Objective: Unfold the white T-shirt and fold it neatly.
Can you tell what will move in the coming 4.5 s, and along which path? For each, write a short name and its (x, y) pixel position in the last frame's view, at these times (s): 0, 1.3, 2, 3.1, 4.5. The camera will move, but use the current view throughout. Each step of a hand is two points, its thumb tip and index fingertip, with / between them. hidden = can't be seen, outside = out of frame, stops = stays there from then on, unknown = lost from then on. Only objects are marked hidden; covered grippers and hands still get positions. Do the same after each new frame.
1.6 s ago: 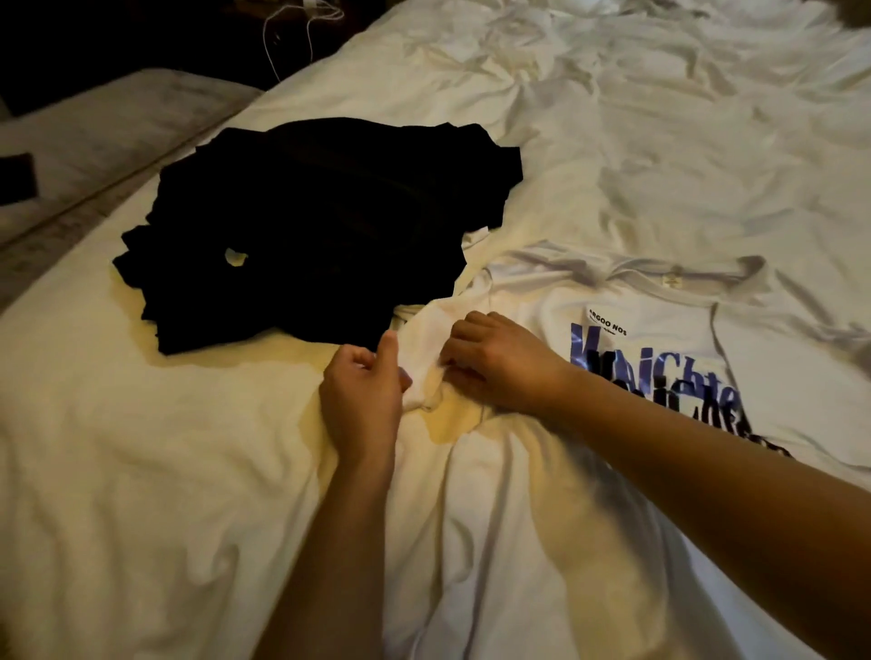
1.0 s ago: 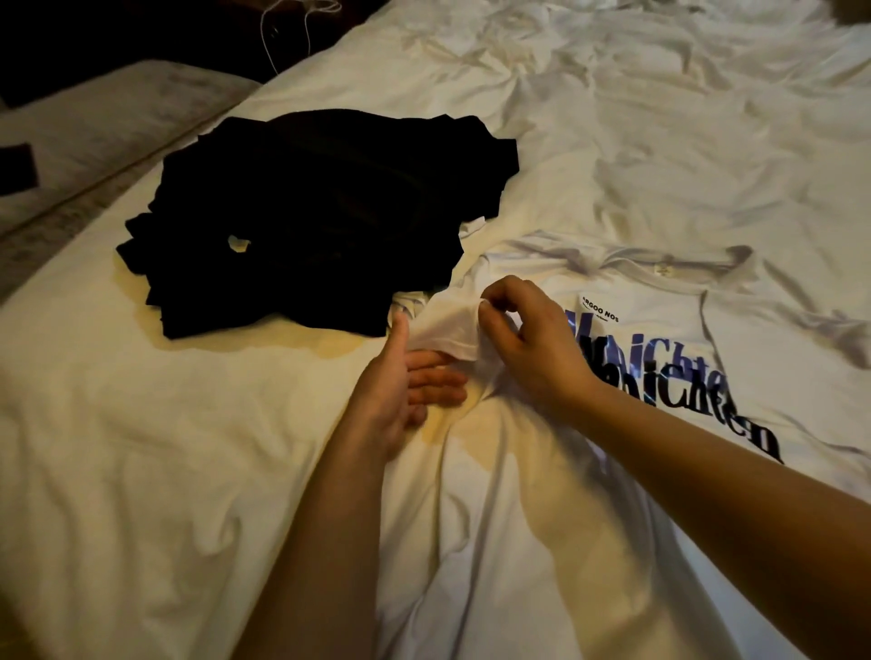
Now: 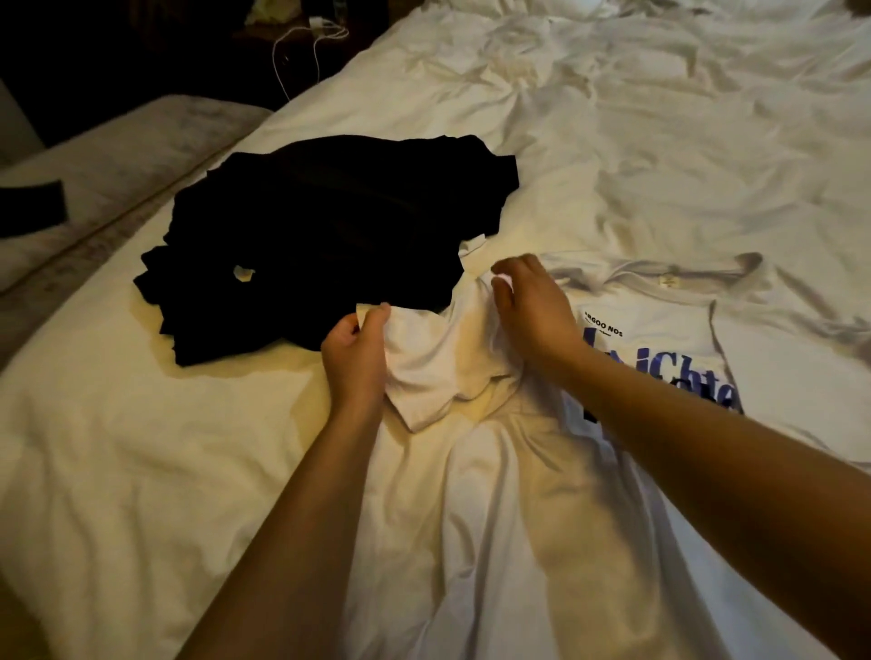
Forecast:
white printed T-shirt: (633, 504) (623, 488) (645, 482) stops
left hand: (384, 308)/(376, 338) (344, 272)/(353, 283) (368, 194)/(364, 224) (346, 218)/(353, 238) (501, 272)/(476, 280)
right hand: (499, 278)/(495, 270) (540, 260)/(546, 242) (417, 374)/(428, 351) (398, 307)/(401, 305) (607, 315)/(631, 338)

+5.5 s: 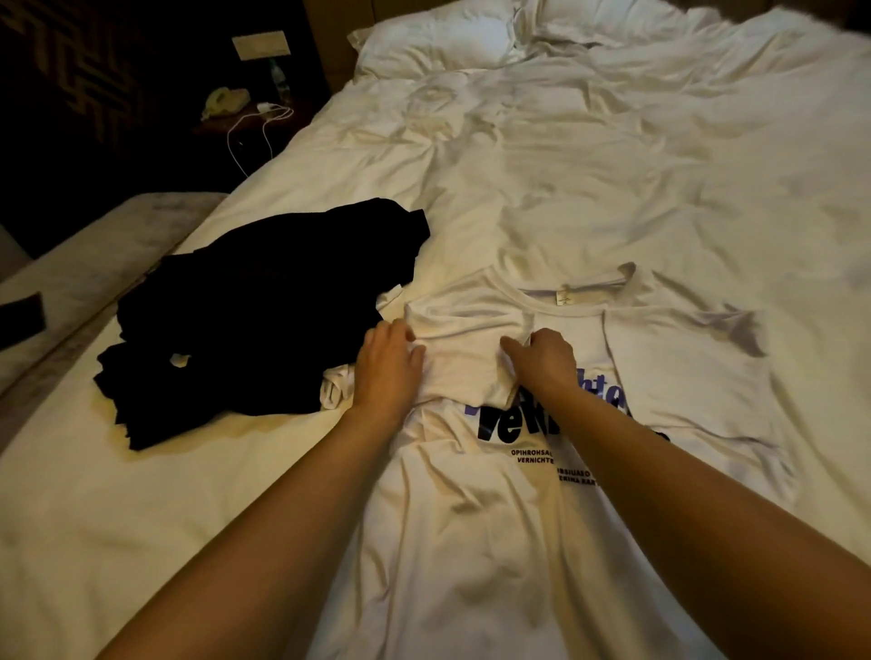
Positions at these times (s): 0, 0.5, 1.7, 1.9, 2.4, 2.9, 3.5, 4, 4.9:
white printed T-shirt: (565, 490) (559, 488) (559, 527) (566, 544) (591, 581) (600, 611) outside outside outside
left hand: (420, 345)/(406, 341) (419, 301)/(408, 309) (466, 436)/(457, 401) (484, 510)/(471, 458) outside outside outside outside outside
right hand: (507, 339)/(523, 355) (535, 334)/(532, 351) (503, 446)/(522, 398) (544, 517)/(561, 459) outside outside outside outside outside

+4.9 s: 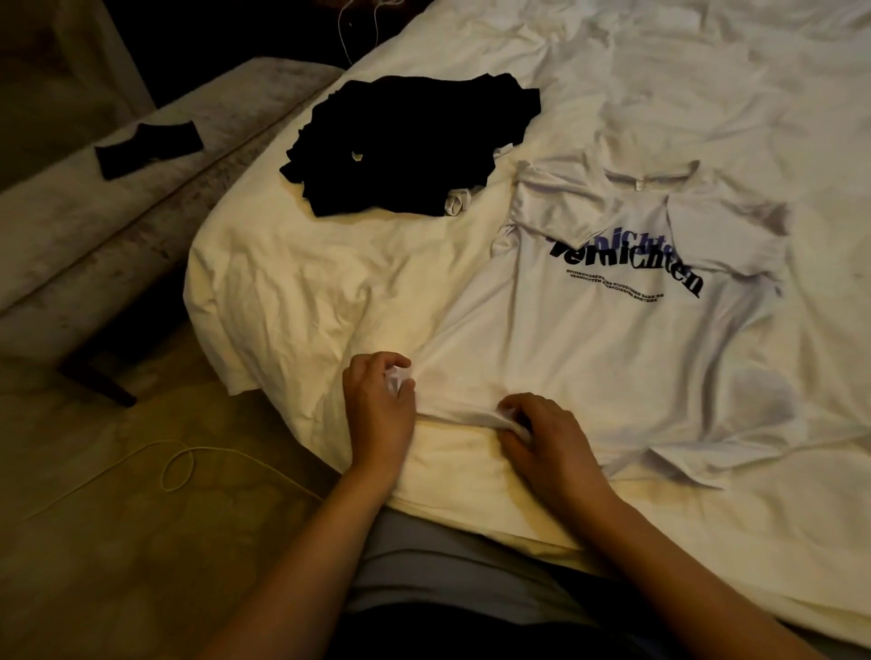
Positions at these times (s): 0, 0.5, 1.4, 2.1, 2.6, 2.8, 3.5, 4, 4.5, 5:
white printed T-shirt: (612, 313) (621, 318) (625, 318) (645, 322) (642, 315) (635, 315) (648, 329) (638, 331) (655, 337) (662, 335)
left hand: (406, 387)/(407, 367) (508, 419)/(512, 417) (720, 497)/(711, 475) (621, 401)/(636, 415) (624, 398)/(639, 405) (619, 401)/(628, 418) (711, 532)/(718, 524) (847, 581)/(839, 536) (864, 564)/(862, 551) (748, 523)/(736, 500)
right hand: (504, 435)/(501, 414) (575, 460)/(573, 444) (814, 419)/(848, 403) (777, 395)/(760, 376) (725, 391)/(735, 345) (745, 365)/(755, 345) (839, 459)/(844, 449) (769, 370)/(793, 389) (809, 351)/(809, 368) (749, 382)/(761, 369)

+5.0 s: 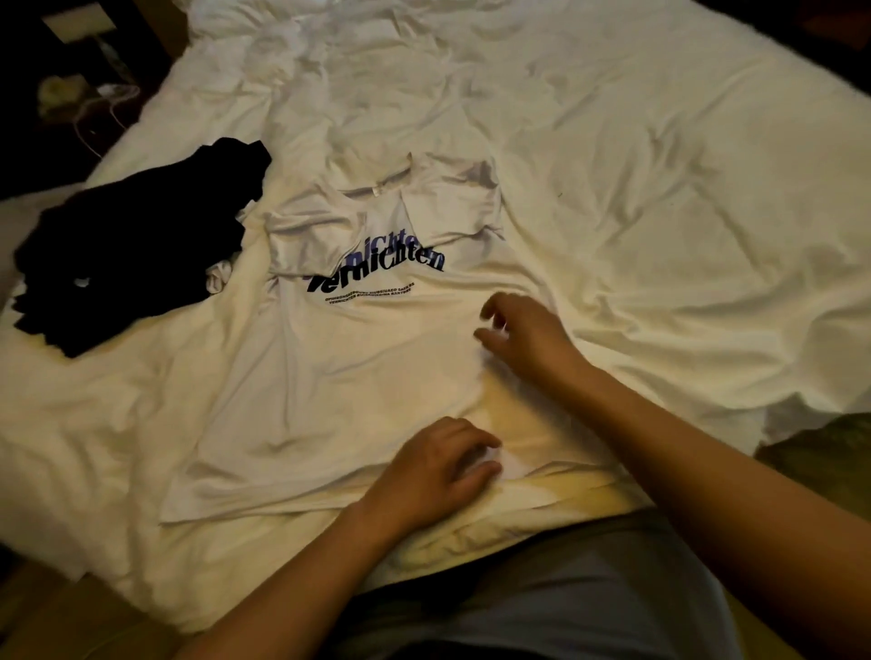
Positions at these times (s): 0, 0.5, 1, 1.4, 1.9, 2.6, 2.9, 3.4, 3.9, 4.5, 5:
white printed T-shirt: (385, 333) (371, 341) (369, 337) (359, 338) (355, 307) (380, 265) (387, 253) (395, 250) (383, 228) (380, 225) (387, 289)
left hand: (500, 462)/(498, 443) (374, 520)/(370, 482) (302, 496)/(298, 490) (273, 467)/(271, 466) (254, 373)/(244, 389) (307, 229)/(287, 250) (313, 210)/(306, 217) (310, 186)/(305, 188) (333, 243)/(332, 253) (304, 310)/(307, 301) (290, 377)/(299, 370)
right hand: (477, 335)/(485, 318) (436, 520)/(437, 469) (491, 495)/(489, 479) (494, 417)/(483, 410) (484, 312)/(477, 315) (446, 200)/(452, 208) (449, 172)/(452, 183) (453, 161)/(450, 153) (415, 231)/(424, 233) (446, 286)/(435, 273) (462, 369)/(452, 352)

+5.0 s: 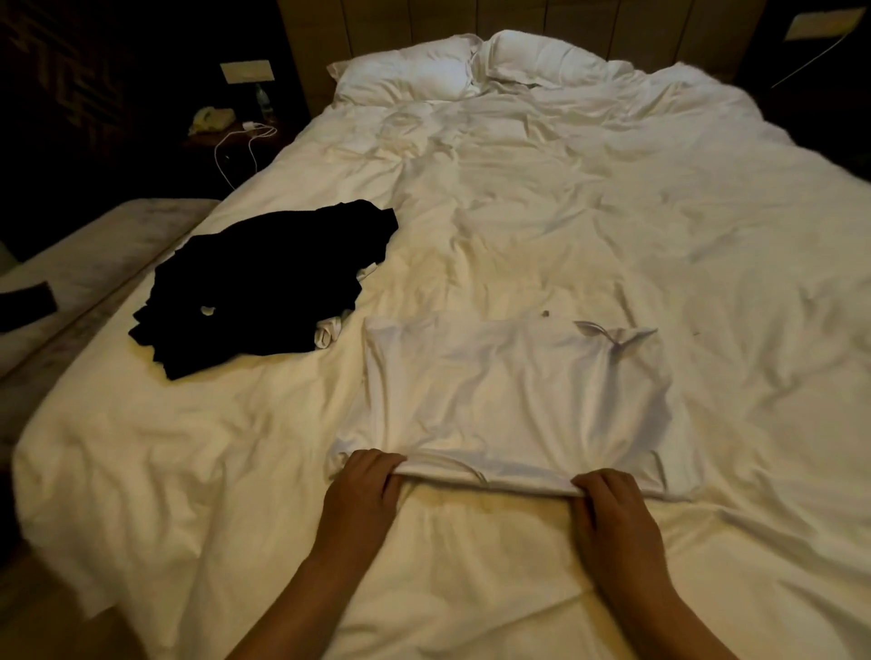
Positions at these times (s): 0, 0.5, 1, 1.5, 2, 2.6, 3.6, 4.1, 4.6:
white printed T-shirt: (514, 401) (511, 428) (502, 430) (491, 428) (488, 433) (463, 431) (472, 422) (497, 420) (502, 422)
left hand: (396, 474)/(401, 464) (349, 495)/(351, 481) (324, 473)/(325, 483) (312, 481)/(306, 512) (315, 485)/(305, 513) (316, 487)/(299, 508) (313, 479)/(298, 480) (367, 490)/(368, 473) (513, 475)/(506, 443)
right hand: (581, 513)/(576, 493) (501, 544)/(510, 522) (394, 504)/(401, 508) (372, 456)/(394, 462) (363, 353)/(373, 334) (355, 324)/(371, 322) (367, 336)/(383, 327) (439, 400)/(450, 372) (585, 447)/(593, 441)

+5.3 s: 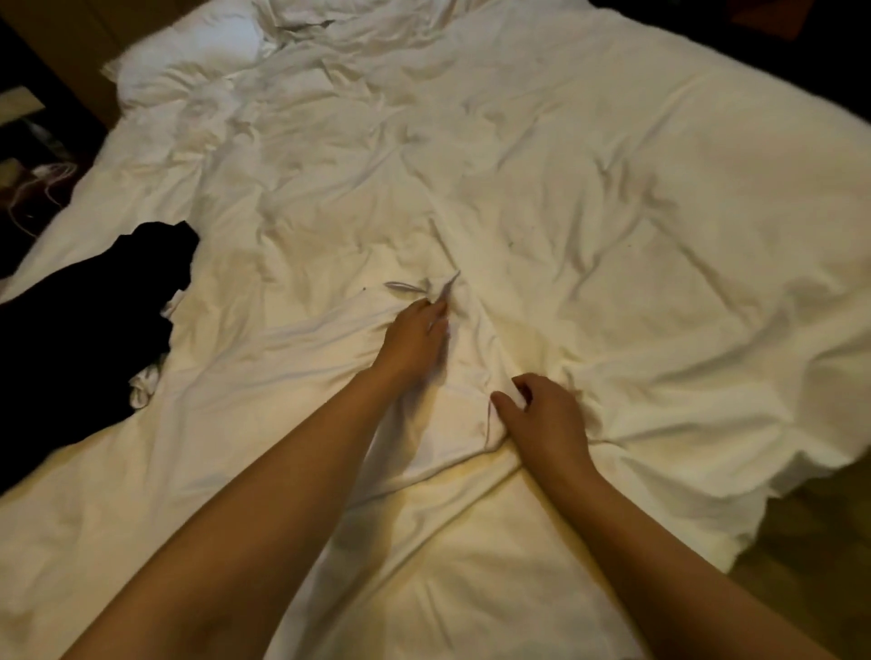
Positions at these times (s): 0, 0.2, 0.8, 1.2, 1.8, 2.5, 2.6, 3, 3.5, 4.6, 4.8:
white printed T-shirt: (327, 401) (330, 401) (332, 401) (337, 401) (341, 399) (330, 406) (329, 408) (335, 415) (322, 411) (328, 449) (342, 427)
left hand: (442, 321)/(441, 308) (444, 291)/(448, 271) (459, 277)/(433, 294) (461, 273)/(445, 279) (470, 263)/(458, 273) (390, 406)/(379, 370) (359, 440)/(351, 406) (294, 560)/(274, 529) (234, 550)/(235, 536) (189, 489)/(183, 509) (211, 438)/(201, 459)
right hand: (496, 392)/(508, 389) (502, 385)/(522, 410) (505, 396)/(526, 413) (505, 402)/(522, 414) (544, 392)/(568, 432) (463, 433)/(472, 420) (430, 454)/(437, 441) (395, 516)/(393, 469) (456, 464)/(444, 446) (429, 402)/(441, 400) (409, 359)/(426, 358)

